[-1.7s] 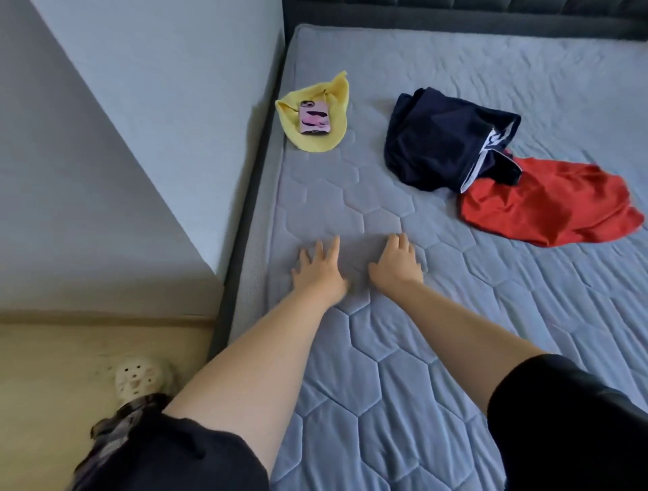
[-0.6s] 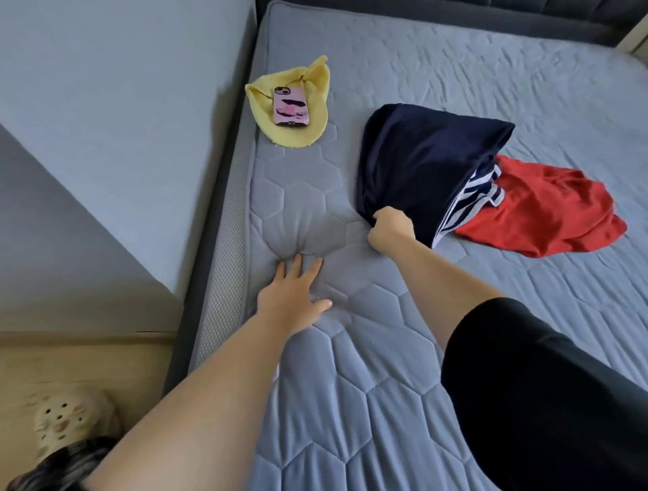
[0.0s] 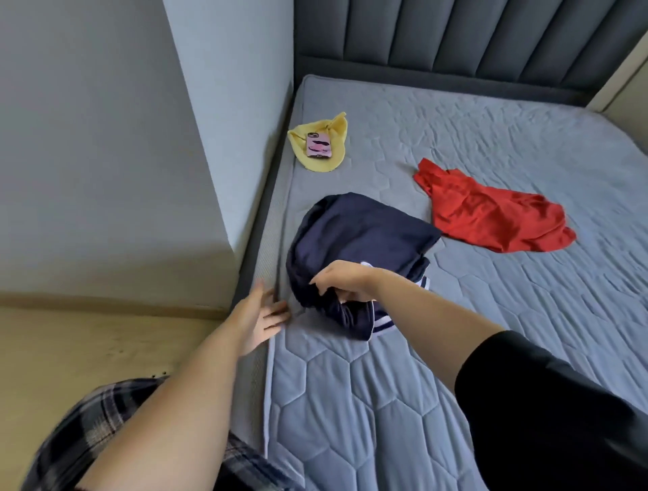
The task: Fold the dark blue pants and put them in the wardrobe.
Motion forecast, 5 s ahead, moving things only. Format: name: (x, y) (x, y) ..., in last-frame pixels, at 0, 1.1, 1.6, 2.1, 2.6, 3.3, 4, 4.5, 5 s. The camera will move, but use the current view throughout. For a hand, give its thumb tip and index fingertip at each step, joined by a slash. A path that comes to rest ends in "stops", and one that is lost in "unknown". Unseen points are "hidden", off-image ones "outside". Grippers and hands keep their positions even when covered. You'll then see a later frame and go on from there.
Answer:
dark blue pants with white stripes: (359, 248) (313, 277) (317, 286) (335, 268) (337, 262) (212, 275) hidden hidden hidden
left hand: (262, 278)/(274, 289) (263, 342)/(274, 328) (229, 258)/(235, 243) (241, 297)/(247, 299) (248, 313)/(257, 300) (87, 188)/(144, 196) unknown
right hand: (323, 293)/(318, 303) (301, 323)/(285, 305) (330, 248)/(309, 239) (401, 258)/(412, 250) (275, 333)/(284, 278) (123, 191)/(114, 193) unknown

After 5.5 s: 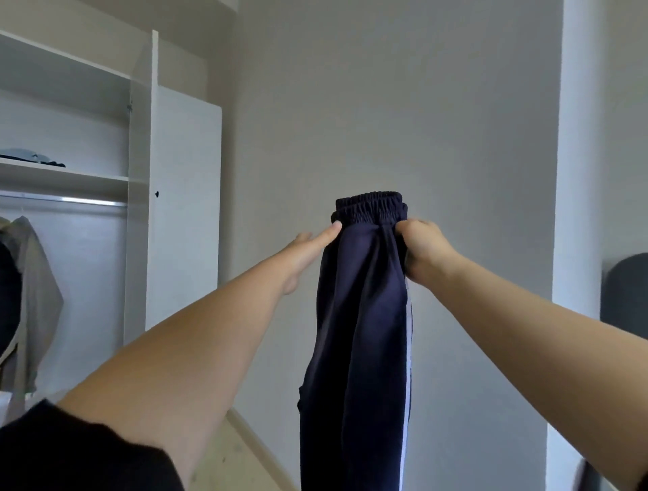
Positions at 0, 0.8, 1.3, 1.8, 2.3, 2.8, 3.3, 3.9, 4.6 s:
dark blue pants with white stripes: (359, 344) outside outside outside outside outside outside outside outside
left hand: (342, 220)/(319, 234) outside outside outside outside outside outside outside outside
right hand: (394, 239)/(383, 230) outside outside outside outside outside outside outside outside

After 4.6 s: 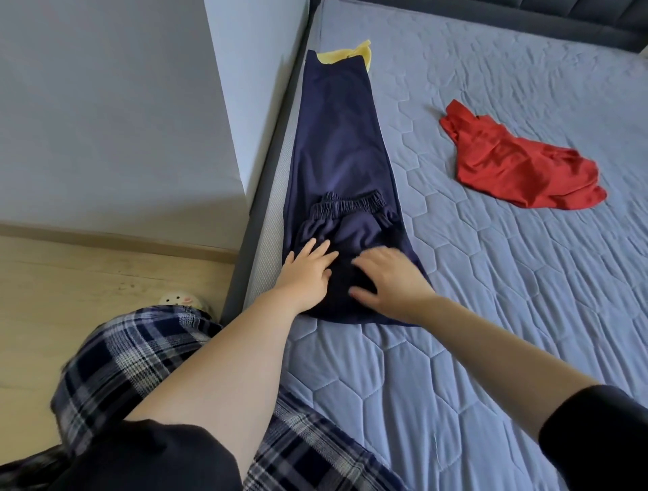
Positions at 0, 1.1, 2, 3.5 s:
dark blue pants with white stripes: (346, 202) (356, 218) (347, 205) (346, 233)
left hand: (326, 266)/(336, 248) (286, 196)/(322, 212) (299, 248)/(298, 256) (333, 244)/(331, 222)
right hand: (350, 287)/(355, 256) (379, 187)/(383, 188) (363, 244)/(374, 217) (364, 233)/(368, 213)

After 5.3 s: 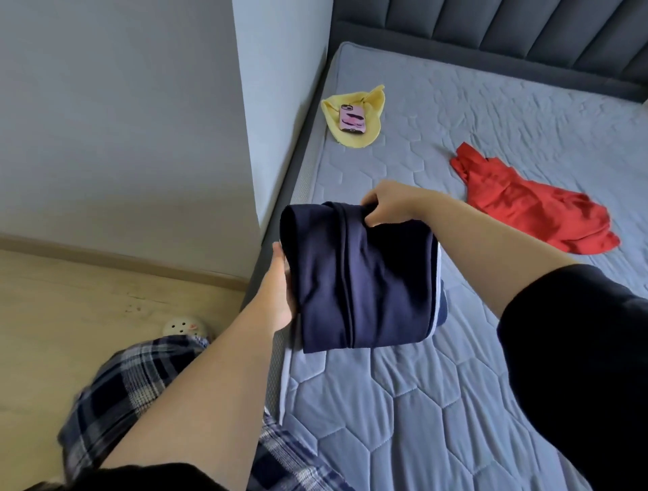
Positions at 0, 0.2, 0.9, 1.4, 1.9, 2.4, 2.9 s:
dark blue pants with white stripes: (362, 275) (357, 276) (349, 280) (347, 283) (359, 275) (357, 272) (359, 267)
left hand: (286, 244)/(317, 255) (333, 266)/(315, 259) (334, 256)/(335, 231) (332, 263)/(327, 235) (314, 257)/(307, 225) (318, 322)/(349, 282) (322, 327)/(341, 281)
right hand: (369, 222)/(363, 227) (369, 206)/(368, 195) (357, 247)/(360, 227) (361, 239)/(367, 220) (424, 245)/(411, 252) (439, 318)/(406, 321) (375, 293)/(360, 286)

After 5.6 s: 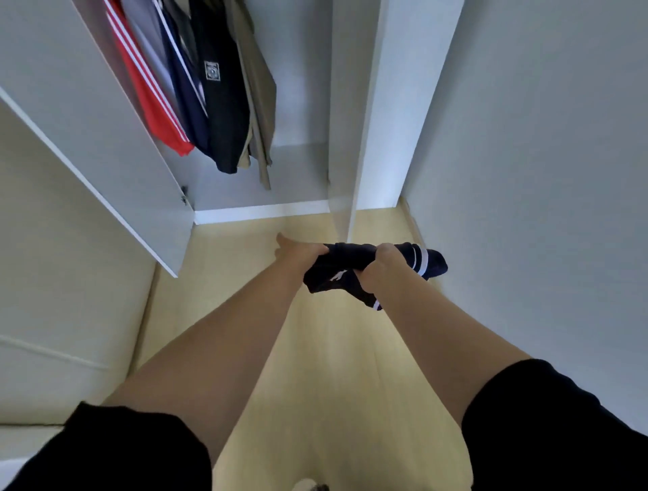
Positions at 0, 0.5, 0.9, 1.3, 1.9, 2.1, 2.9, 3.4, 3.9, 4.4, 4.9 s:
dark blue pants with white stripes: (354, 267) (285, 137) (250, 25) outside outside outside outside outside outside outside outside
left hand: (328, 249)/(295, 237) (261, 115)/(268, 114) outside outside outside outside outside outside outside outside outside

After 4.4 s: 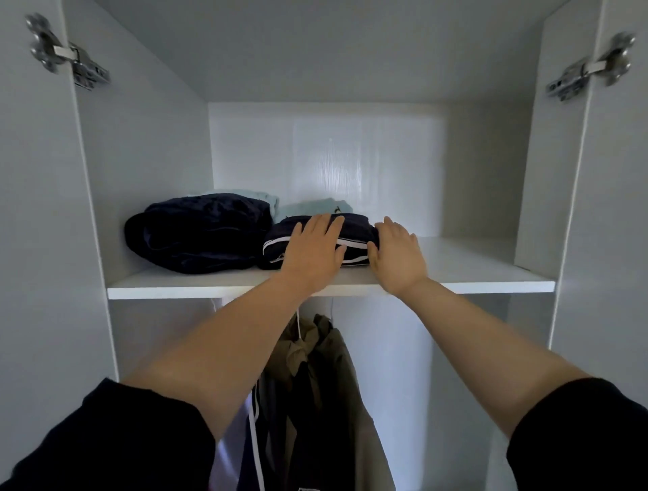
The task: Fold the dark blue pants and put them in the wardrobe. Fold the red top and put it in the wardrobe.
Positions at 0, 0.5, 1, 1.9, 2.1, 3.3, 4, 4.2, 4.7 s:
left hand: (340, 242)/(338, 211) (535, 388)/(527, 321) unknown
right hand: (371, 241)/(375, 228) (622, 391)/(627, 331) unknown

